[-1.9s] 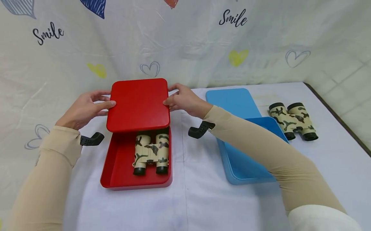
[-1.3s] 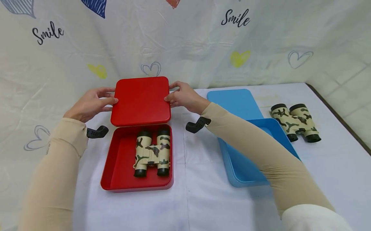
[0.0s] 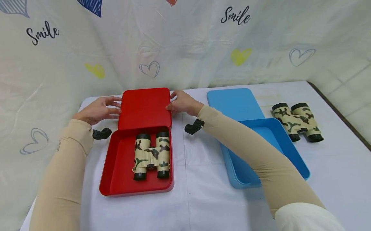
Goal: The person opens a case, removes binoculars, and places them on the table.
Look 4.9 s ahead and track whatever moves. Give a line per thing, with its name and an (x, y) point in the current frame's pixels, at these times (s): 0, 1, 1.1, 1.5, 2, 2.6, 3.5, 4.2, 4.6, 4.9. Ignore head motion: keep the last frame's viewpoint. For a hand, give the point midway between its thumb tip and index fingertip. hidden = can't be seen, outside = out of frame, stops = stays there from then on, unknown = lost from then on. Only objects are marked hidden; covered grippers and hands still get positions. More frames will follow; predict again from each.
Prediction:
red case lid: (146, 109) (148, 118) stops
red case base: (138, 161) (136, 171) stops
camouflage binoculars: (152, 156) (152, 156) (152, 156) (152, 156) (152, 156) (152, 156) (152, 156) (152, 156) (152, 156) (149, 168)
left hand: (127, 105) (130, 117) (130, 117) (130, 118) (127, 115) (122, 118) (124, 135) (118, 142) (113, 146) (112, 148)
right hand: (172, 103) (175, 110) (175, 111) (176, 112) (177, 112) (180, 106) (175, 119) (166, 140) (156, 157) (153, 160)

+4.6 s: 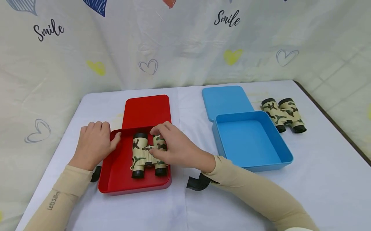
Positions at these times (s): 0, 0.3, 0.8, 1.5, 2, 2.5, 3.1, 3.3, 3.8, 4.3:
right hand: (156, 144) (152, 148) (149, 153) (151, 157) (153, 158) (148, 158) (145, 161) (144, 162) (143, 166) (142, 168)

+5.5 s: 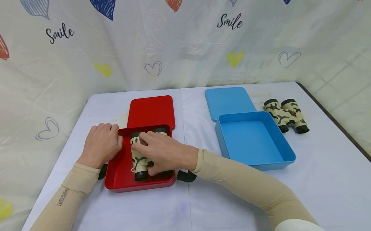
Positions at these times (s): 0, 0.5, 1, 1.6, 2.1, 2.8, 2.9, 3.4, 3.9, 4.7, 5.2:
camouflage binoculars: (150, 154) (150, 149) (160, 143) (177, 139) (185, 137) (192, 138) (192, 138) (194, 141) (194, 144) stops
right hand: (145, 162) (145, 156) (155, 150) (173, 146) (180, 143) (189, 145) (190, 146) (190, 149) (191, 152) stops

